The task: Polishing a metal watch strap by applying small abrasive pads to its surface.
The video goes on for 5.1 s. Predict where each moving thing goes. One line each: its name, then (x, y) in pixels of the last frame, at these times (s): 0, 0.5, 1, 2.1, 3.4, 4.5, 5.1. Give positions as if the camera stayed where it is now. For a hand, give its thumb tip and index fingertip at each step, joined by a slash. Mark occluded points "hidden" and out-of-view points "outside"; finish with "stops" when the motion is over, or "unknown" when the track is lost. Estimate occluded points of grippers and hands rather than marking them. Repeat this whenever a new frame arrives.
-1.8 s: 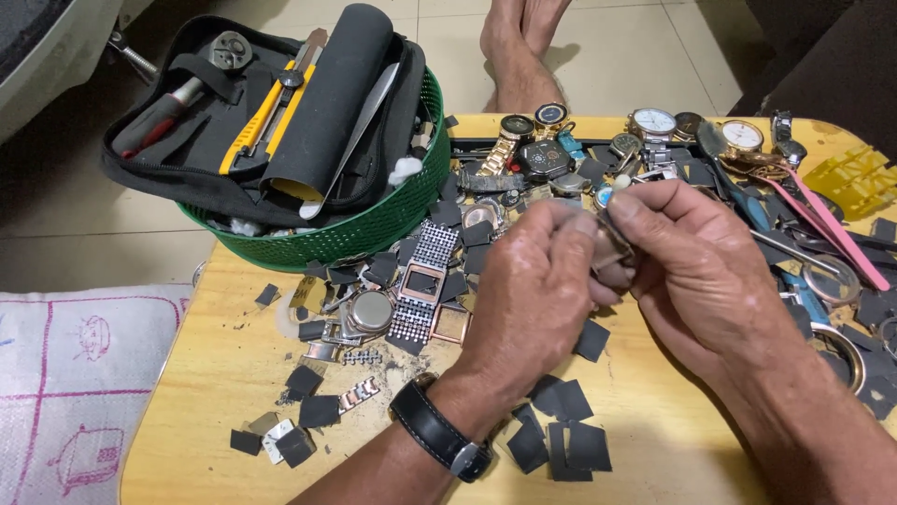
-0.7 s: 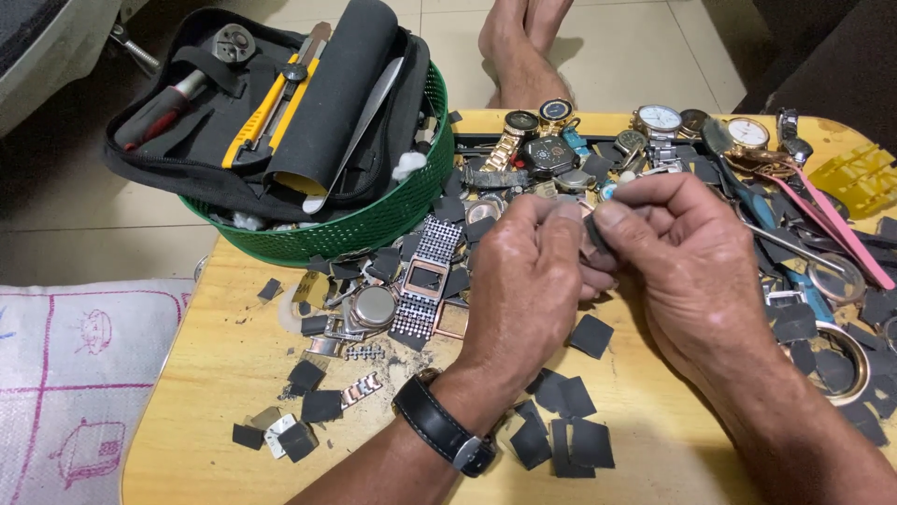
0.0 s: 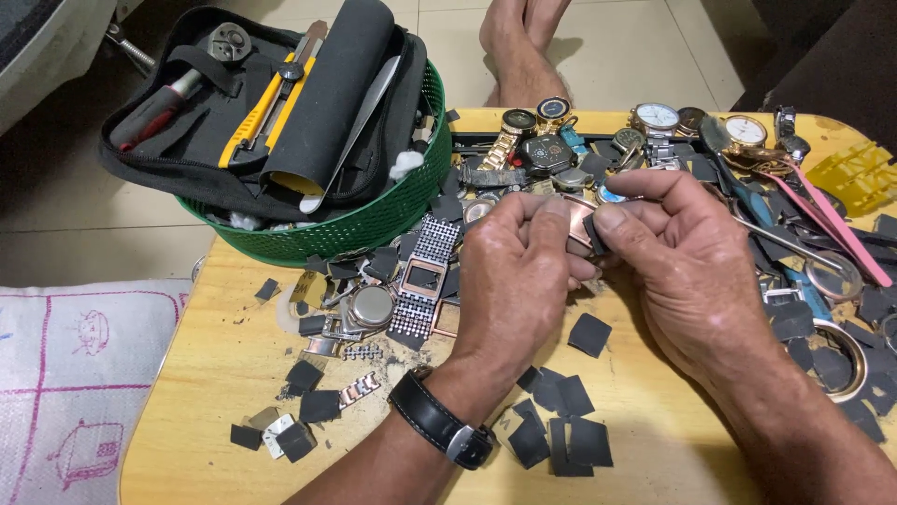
rose-gold metal watch strap piece: (579, 226) (588, 246) (591, 249) (588, 235) (585, 224) stops
left hand: (565, 213)/(576, 224) (570, 234)/(578, 208) (570, 233)/(569, 201) (569, 223)/(575, 195) (580, 220)/(573, 218) (590, 229)/(585, 206) (587, 227)/(585, 205)
right hand: (615, 220)/(615, 184) (601, 234)/(610, 188) (600, 228)/(618, 198) (606, 218)/(611, 194) (602, 218)/(608, 215) (604, 228)/(622, 188) (604, 231)/(620, 180)

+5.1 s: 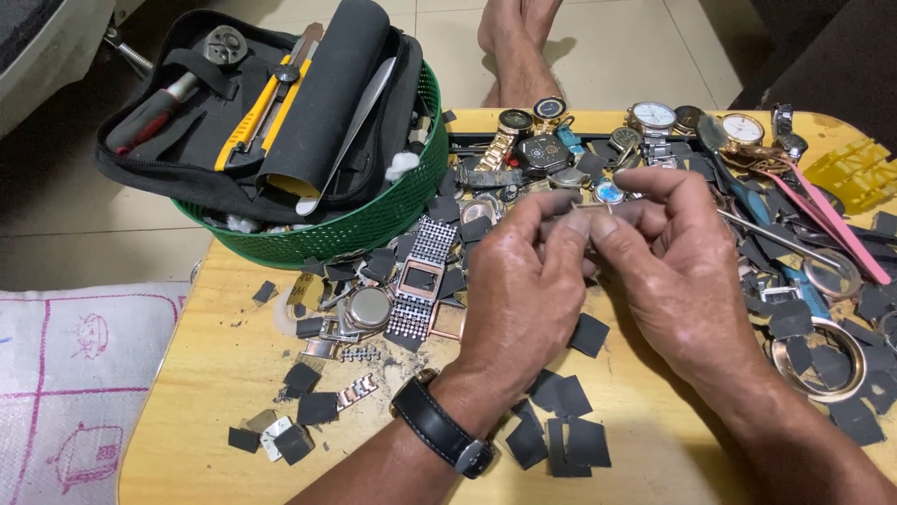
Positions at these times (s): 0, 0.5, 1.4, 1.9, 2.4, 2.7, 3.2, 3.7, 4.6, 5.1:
rose-gold metal watch strap piece: (589, 222) (589, 225) (588, 227) (587, 225) (584, 227) (597, 238) (595, 233) (585, 227) (591, 230) (606, 248)
left hand: (584, 226)/(583, 204) (579, 226)/(582, 197) (569, 221)/(573, 198) (573, 224)/(573, 193) (572, 224)/(572, 197) (583, 231)/(592, 207) (576, 224)/(581, 204) (568, 222)/(577, 196) (578, 224)/(587, 192) (593, 235)/(608, 218)
right hand: (602, 230)/(618, 179) (607, 224)/(621, 185) (619, 222)/(621, 178) (618, 222)/(623, 179) (608, 221)/(608, 204) (613, 212)/(614, 200) (620, 209)/(624, 186) (615, 215)/(612, 192) (619, 209)/(614, 194) (623, 203)/(618, 193)

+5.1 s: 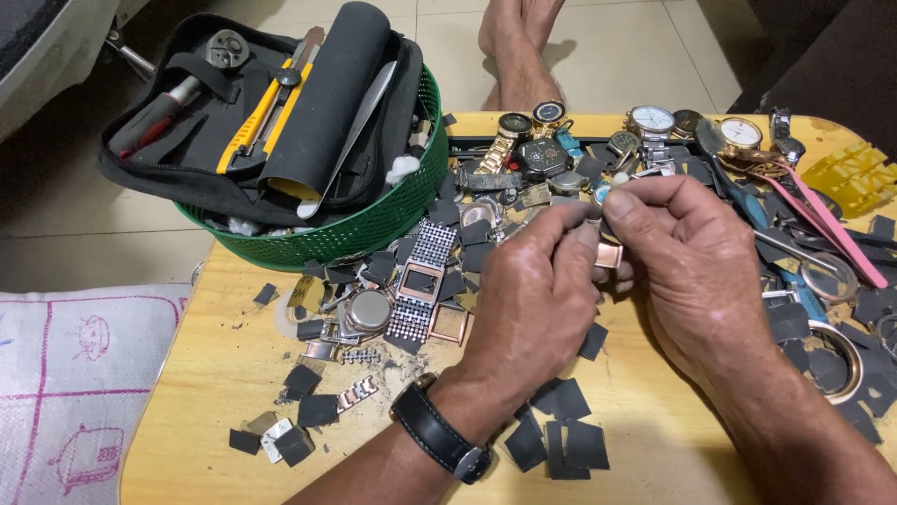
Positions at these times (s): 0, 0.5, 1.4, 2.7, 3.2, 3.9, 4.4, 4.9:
rose-gold metal watch strap piece: (605, 251) (585, 232) (592, 239) (594, 234) (598, 246) (602, 241) (598, 242) (610, 256)
left hand: (593, 238)/(607, 220) (572, 231)/(577, 196) (579, 235)/(587, 203) (579, 230)/(581, 203) (584, 238)/(596, 215) (590, 236)/(591, 210) (587, 240)/(593, 211) (596, 244)/(606, 228)
right hand: (623, 206)/(618, 196) (617, 218)/(608, 200) (619, 227)/(618, 216) (634, 223)/(630, 210) (628, 219)/(635, 211) stops

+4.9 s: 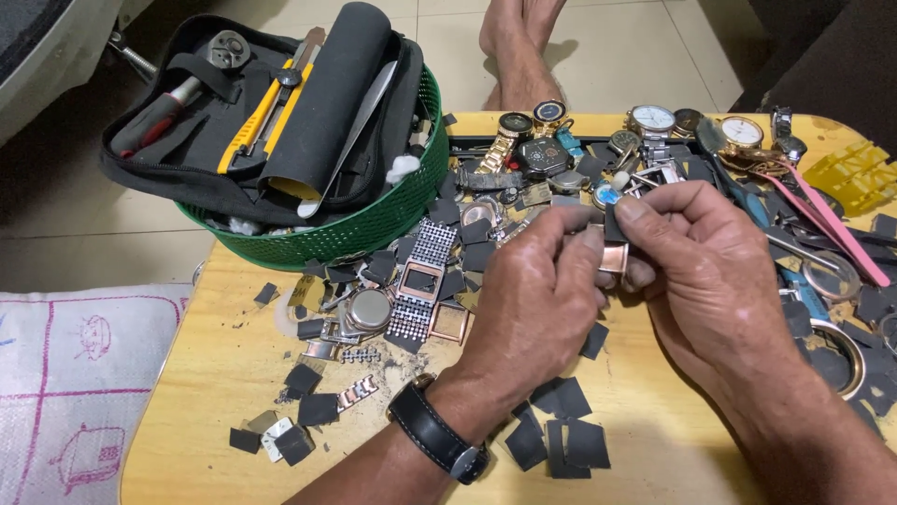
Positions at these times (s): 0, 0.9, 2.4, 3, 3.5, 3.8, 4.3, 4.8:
rose-gold metal watch strap piece: (611, 255) (611, 256) (618, 255) (596, 239) (611, 256) (616, 253) (614, 251) (604, 244)
left hand: (597, 243)/(607, 226) (595, 240)/(606, 222) (602, 248)/(612, 225) (589, 234)/(589, 213) (594, 243)/(608, 221) (599, 243)/(611, 223) (598, 240)/(608, 223) (591, 237)/(598, 212)

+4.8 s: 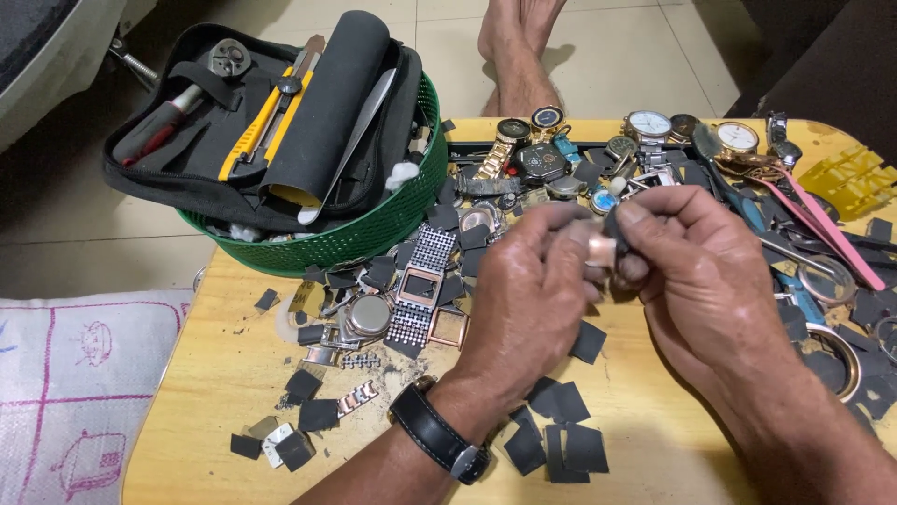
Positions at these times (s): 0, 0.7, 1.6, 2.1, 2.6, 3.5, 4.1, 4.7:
rose-gold metal watch strap piece: (600, 248) (596, 249) (601, 253) (585, 240) (603, 259) (613, 263) (584, 242) (580, 237)
small dark abrasive pad: (617, 229) (616, 233) (614, 225) (599, 240) (607, 231) (607, 229) (599, 243) (600, 245)
left hand: (587, 242)/(593, 217) (583, 235)/(591, 216) (586, 244)/(592, 215) (575, 233)/(580, 212) (587, 244)/(604, 225) (593, 249)/(611, 235) (569, 234)/(572, 212) (567, 228)/(573, 208)
right hand: (637, 220)/(632, 202) (632, 220)/(632, 207) (633, 219)/(634, 201) (620, 230)/(620, 212) (629, 219)/(630, 205) (628, 216)/(610, 219) (612, 233)/(608, 218) (613, 233)/(614, 211)

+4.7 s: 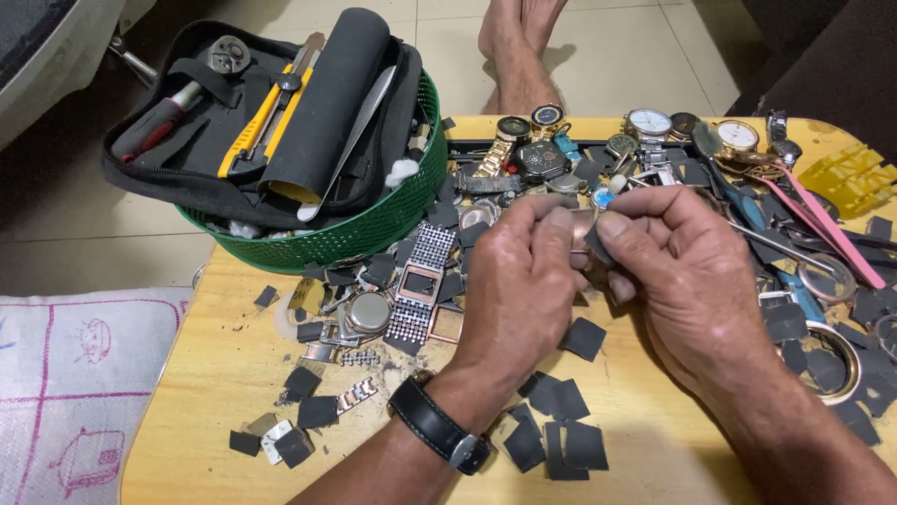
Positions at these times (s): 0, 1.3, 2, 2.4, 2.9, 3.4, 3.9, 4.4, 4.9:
rose-gold metal watch strap piece: (580, 233) (592, 250) (602, 251) (595, 238) (588, 235) (601, 245) (587, 237) (590, 237) (584, 233)
small dark abrasive pad: (600, 241) (602, 229) (614, 217) (616, 214) (600, 228) (608, 229) (599, 237) (602, 228) (591, 234)
left hand: (567, 224)/(573, 204) (580, 233)/(595, 214) (591, 236)/(601, 224) (584, 229)/(584, 210) (578, 226)/(573, 225) (589, 231)/(587, 230) (575, 225)/(586, 212) (578, 228)/(583, 213) (576, 224)/(572, 214)
right hand: (613, 229)/(615, 207) (622, 223)/(619, 200) (629, 208)/(625, 193) (636, 204)/(631, 183) (614, 223)/(620, 210) (621, 222)/(635, 202) (613, 238)/(617, 195) (619, 219)/(627, 200) (607, 228)/(612, 193)

